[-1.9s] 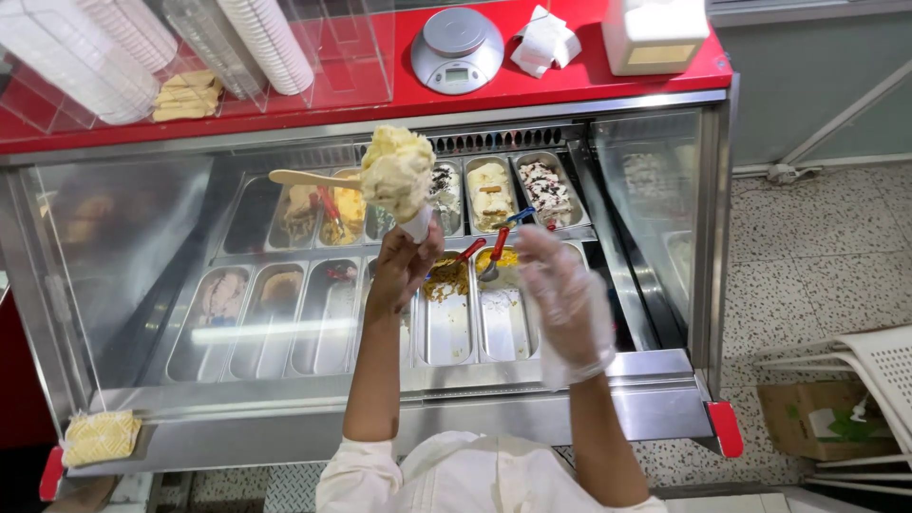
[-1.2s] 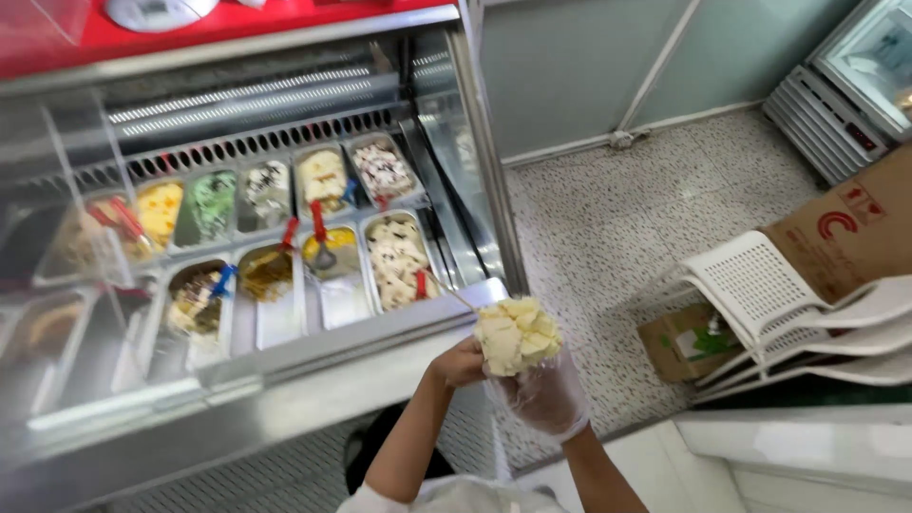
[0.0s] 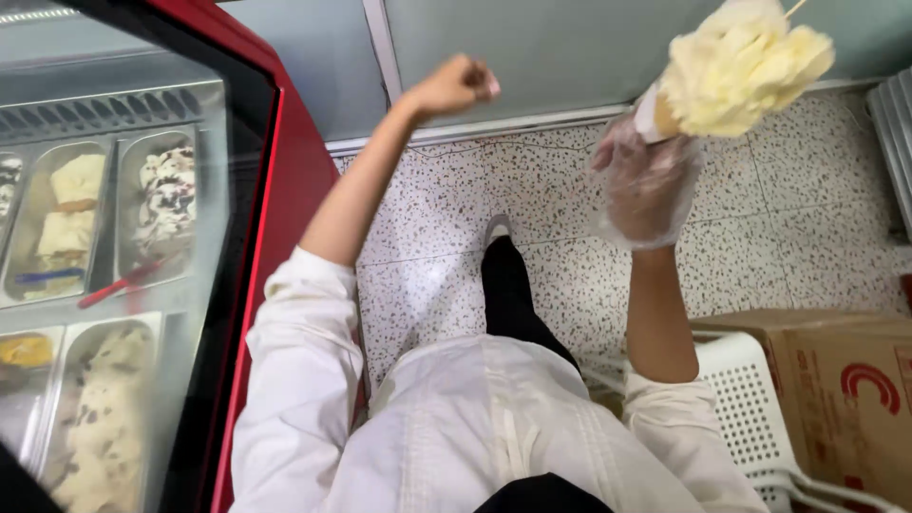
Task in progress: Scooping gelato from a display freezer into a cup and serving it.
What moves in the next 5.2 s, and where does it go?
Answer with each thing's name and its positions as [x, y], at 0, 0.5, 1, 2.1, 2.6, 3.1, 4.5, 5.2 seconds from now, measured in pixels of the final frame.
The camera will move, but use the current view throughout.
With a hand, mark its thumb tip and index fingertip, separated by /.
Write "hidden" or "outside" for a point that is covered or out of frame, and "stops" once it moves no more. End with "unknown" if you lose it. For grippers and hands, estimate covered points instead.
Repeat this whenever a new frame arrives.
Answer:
cone of pale yellow gelato with wooden spoon: [727, 74] outside outside hidden hidden hidden hidden hidden
left hand: [494, 89]/[492, 89] outside outside outside outside outside outside [486, 234]/[463, 232]
right hand: [631, 129]/[621, 135] outside outside outside unknown

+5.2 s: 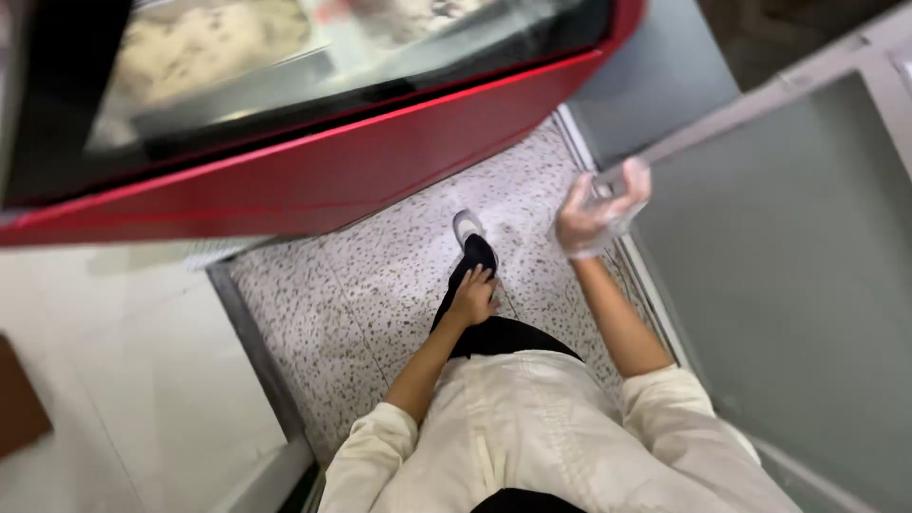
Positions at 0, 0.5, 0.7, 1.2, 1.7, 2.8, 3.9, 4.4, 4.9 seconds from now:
left hand: [499, 299]/[496, 274] [314, 374]/[295, 374] [276, 407]/[270, 412] [102, 390]/[114, 395] outside outside outside outside outside
right hand: [593, 164]/[629, 158] [146, 348]/[127, 332] [5, 371]/outside outside outside outside outside unknown

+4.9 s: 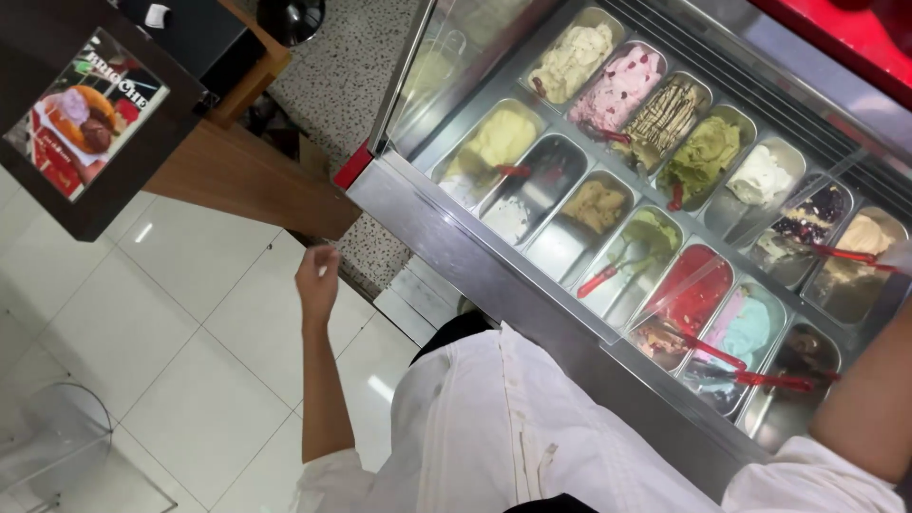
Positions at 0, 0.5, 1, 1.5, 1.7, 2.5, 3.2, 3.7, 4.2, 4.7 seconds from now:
white paper cup: hidden [463, 232] [465, 85] [624, 248] [521, 139] [502, 101] [500, 100] [512, 103] [507, 107] [518, 124]
clear sliding freezer lid: [584, 164] [584, 164] [552, 173] [756, 273] [653, 216] stops
red-handled metal gelato spatula: [553, 174] [553, 174] [553, 174] [553, 174] [553, 174] [547, 193] [541, 189] [545, 190] [553, 202] [558, 199]
left hand: [340, 255]/[337, 251] [478, 256]/[473, 211] [493, 107]/[463, 74] [624, 277]/[630, 243] [541, 155]/[527, 130] [510, 113]/[494, 88] [509, 112]/[495, 81] [519, 120]/[507, 85] [514, 121]/[500, 80] [500, 138]/[523, 105]
right hand: [874, 171]/[859, 173] [484, 268]/[495, 249] [609, 386]/[635, 386] [641, 321]/[657, 317] [567, 172]/[574, 163] [550, 223]/[555, 192] [542, 198]/[547, 183] [546, 191]/[546, 183] [556, 194]/[562, 199] [547, 204]/[561, 202]

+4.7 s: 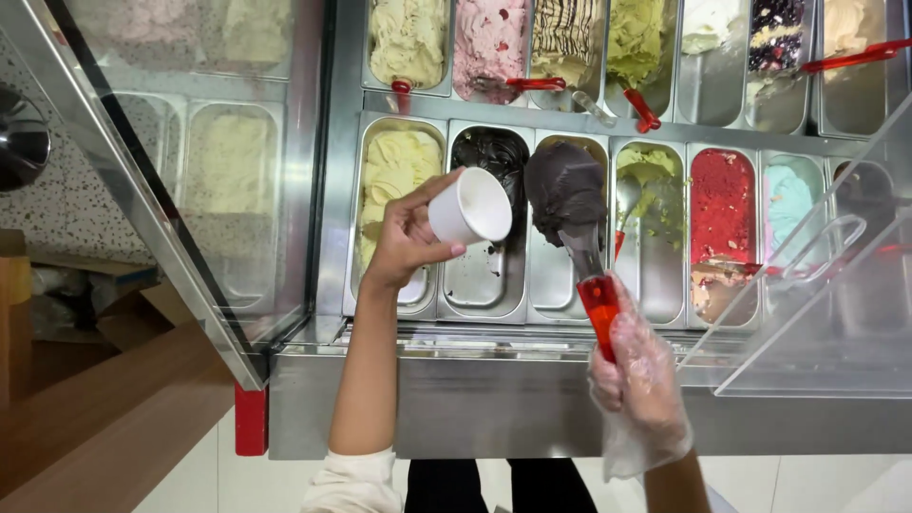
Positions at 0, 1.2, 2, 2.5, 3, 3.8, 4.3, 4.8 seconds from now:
white paper cup: [469, 208] [471, 236] [471, 236] [491, 230] [493, 203] [489, 208] [472, 217] [496, 225]
red-handled metal gelato spatula: [589, 268] [588, 279] [610, 249] [593, 257] [601, 270] [571, 290] [560, 296] [570, 280]
left hand: [461, 248]/[453, 170] [443, 245]/[457, 214] [441, 242]/[462, 215] [471, 266]/[474, 203] [481, 240]/[471, 184] [484, 244]/[453, 205] [475, 246]/[449, 199] [493, 255]/[472, 200]
right hand: [612, 323]/[602, 279] [622, 328]/[621, 284] [654, 311]/[639, 263] [631, 322]/[635, 280] [612, 341]/[626, 296] [582, 356]/[589, 316] [590, 374]/[598, 331] [589, 348]/[601, 301]

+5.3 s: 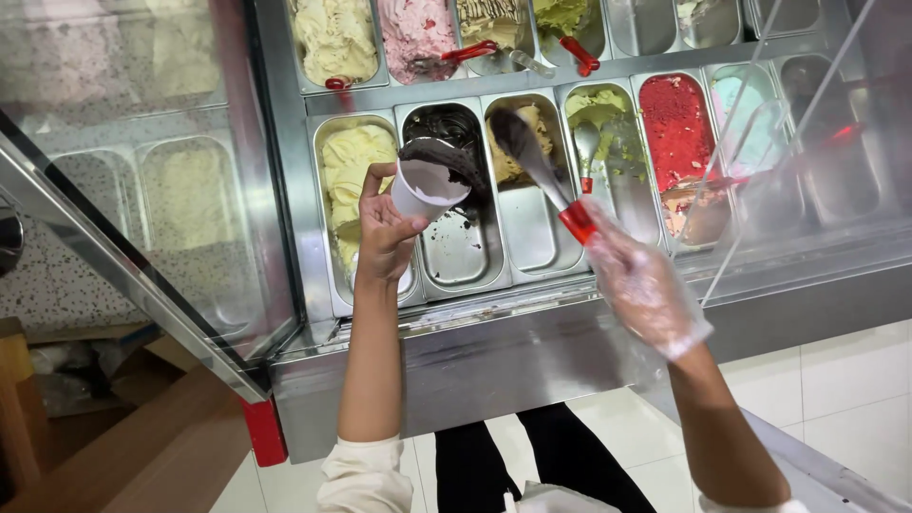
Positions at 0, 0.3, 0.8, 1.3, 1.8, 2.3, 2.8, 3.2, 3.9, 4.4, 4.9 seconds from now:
white paper cup: [428, 187] [426, 167] [415, 178] [408, 176] [408, 166] [418, 166] [408, 168] [440, 196] [466, 217] [472, 223] [442, 215]
red-handled metal gelato spatula: [559, 197] [491, 200] [477, 191] [479, 186] [471, 183] [467, 194] [520, 199] [567, 241] [548, 247] [540, 258] [544, 258]
left hand: [427, 222]/[397, 166] [422, 202]/[396, 161] [410, 212]/[386, 163] [403, 211]/[379, 160] [405, 198]/[380, 160] [410, 199]/[387, 160] [400, 196]/[380, 159] [440, 218]/[416, 191] [477, 242]/[439, 206] [483, 250]/[442, 211] [439, 243]/[409, 196]
right hand: [591, 243]/[584, 198] [526, 239]/[503, 203] [509, 215]/[482, 191] [509, 200]/[486, 184] [499, 192]/[470, 177] [486, 196]/[472, 187] [550, 212]/[542, 195] [604, 300]/[591, 256] [574, 303]/[569, 262] [556, 319]/[557, 277] [579, 322]/[576, 284]

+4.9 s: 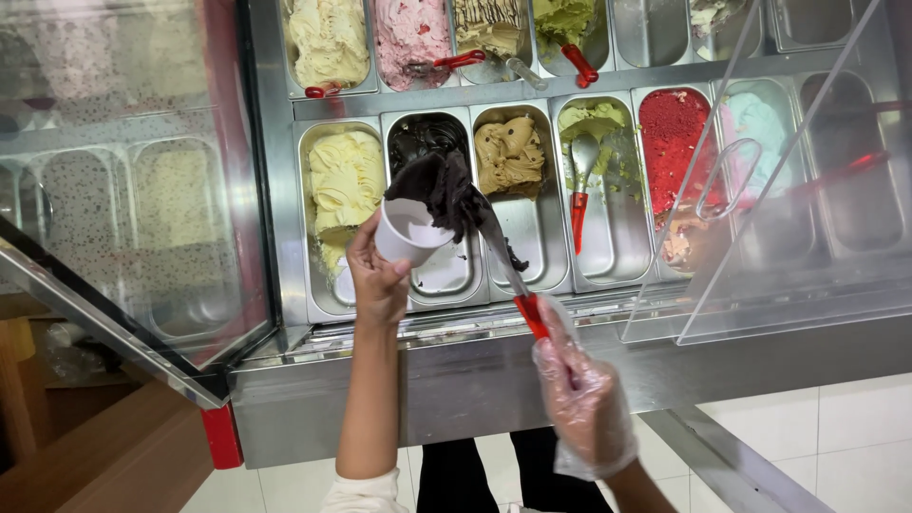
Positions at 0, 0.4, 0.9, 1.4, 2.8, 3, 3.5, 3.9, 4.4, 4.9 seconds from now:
white paper cup: [413, 231] [375, 231] [347, 255] [347, 253] [343, 275] [353, 262] [367, 241] [376, 233] [390, 223] [391, 238]
red-handled metal gelato spatula: [514, 281] [560, 278] [469, 202] [452, 197] [463, 300] [452, 287] [453, 280] [461, 270] [498, 256] [544, 251]
left hand: [406, 259]/[382, 210] [357, 259]/[356, 195] [331, 283]/[334, 215] [326, 284]/[334, 218] [293, 279]/[354, 232] [303, 269]/[357, 220] [324, 251]/[362, 197] [333, 242]/[377, 197] [346, 222]/[394, 197] [347, 226]/[407, 203]
right hand: [544, 351]/[546, 310] [607, 345]/[604, 331] [508, 239]/[480, 201] [471, 208]/[468, 201] [512, 361]/[507, 314] [501, 353]/[496, 309] [490, 339]/[487, 308] [497, 333]/[497, 300] [548, 320]/[540, 283] [628, 278]/[594, 268]

